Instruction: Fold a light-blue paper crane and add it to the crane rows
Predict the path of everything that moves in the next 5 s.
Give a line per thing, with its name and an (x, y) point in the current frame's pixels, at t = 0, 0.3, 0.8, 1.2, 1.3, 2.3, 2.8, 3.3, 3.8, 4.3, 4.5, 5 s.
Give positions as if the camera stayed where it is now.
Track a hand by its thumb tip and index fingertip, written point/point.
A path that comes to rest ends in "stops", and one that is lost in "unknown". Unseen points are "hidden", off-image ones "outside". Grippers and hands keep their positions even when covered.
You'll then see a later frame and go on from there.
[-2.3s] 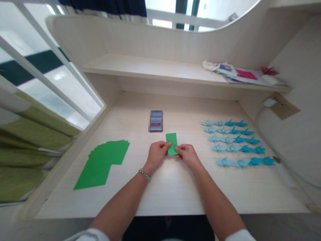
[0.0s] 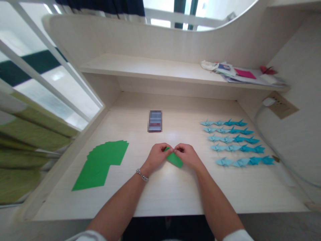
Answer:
folded green origami paper: (174, 158) (170, 151) (174, 155) (173, 157) (174, 155) (177, 150) (173, 145) (172, 153) (171, 154) stops
left hand: (173, 150)/(173, 151) (167, 144)/(167, 145) (172, 150)/(173, 150) (172, 151)/(174, 153) (171, 151)/(172, 153) (170, 146)/(170, 144) (170, 146)/(169, 141) (172, 148)/(172, 147) stops
right hand: (176, 152)/(174, 153) (185, 150)/(183, 151) (176, 148)/(177, 149) (177, 148)/(176, 149) (178, 146)/(178, 147) (183, 139)/(183, 145) (178, 143)/(179, 143) (176, 146)/(177, 148) (176, 148)/(176, 148) stops

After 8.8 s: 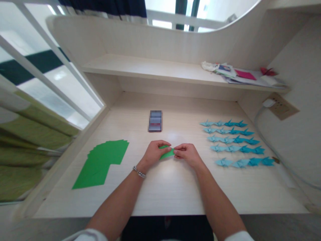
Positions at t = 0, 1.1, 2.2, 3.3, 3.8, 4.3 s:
left hand: (171, 149)/(171, 146) (172, 150)/(173, 150) (171, 150)/(172, 152) (167, 143)/(169, 145) (172, 153)/(172, 150) (171, 147)/(172, 149)
right hand: (173, 152)/(173, 150) (175, 149)/(176, 144) (174, 151)/(174, 148) (174, 149)/(174, 151) stops

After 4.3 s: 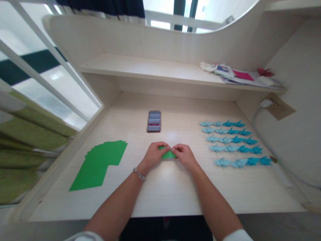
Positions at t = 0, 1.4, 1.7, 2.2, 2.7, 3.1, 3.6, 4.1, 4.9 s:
folded green origami paper: (168, 154) (166, 148) stops
left hand: (170, 148)/(171, 149) (166, 143)/(166, 144) (168, 145)/(168, 145) stops

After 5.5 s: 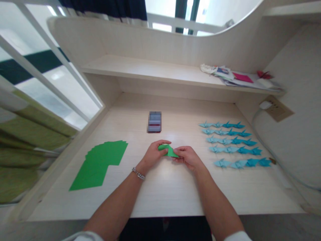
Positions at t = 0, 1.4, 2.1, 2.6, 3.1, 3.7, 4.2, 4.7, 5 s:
left hand: (168, 151)/(171, 144) (170, 149)/(170, 147) (170, 151)/(173, 150) stops
right hand: (174, 151)/(172, 152) (176, 149)/(175, 145) (177, 149)/(175, 146) (178, 149)/(176, 147) (176, 150)/(175, 150) stops

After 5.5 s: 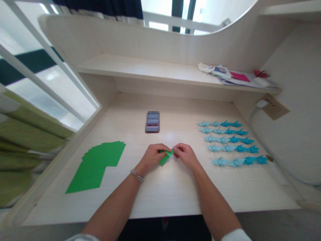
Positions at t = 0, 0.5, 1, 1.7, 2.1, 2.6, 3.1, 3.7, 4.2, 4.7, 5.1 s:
folded green origami paper: (166, 157) (166, 155) (165, 156) (165, 155) (165, 154) (166, 157) (166, 156) (167, 157) (169, 145) (167, 146) (172, 150)
left hand: (167, 154)/(172, 152) (165, 149)/(168, 147) (169, 150)/(170, 152) (167, 149)/(168, 151) (167, 149)/(168, 151) (169, 153)/(170, 154) (168, 151)/(168, 153) (168, 151)/(168, 154) (165, 141)/(165, 142) (172, 152)/(170, 147) (170, 149)/(170, 147)
right hand: (173, 149)/(173, 152) (176, 147)/(175, 151) (173, 150)/(172, 154) (174, 149)/(173, 152) (177, 147)/(175, 149) (173, 154)/(170, 155) (178, 154)/(176, 155) (174, 154)/(174, 156) (176, 145)/(176, 149) (174, 147)/(174, 149) (172, 151)/(171, 154)

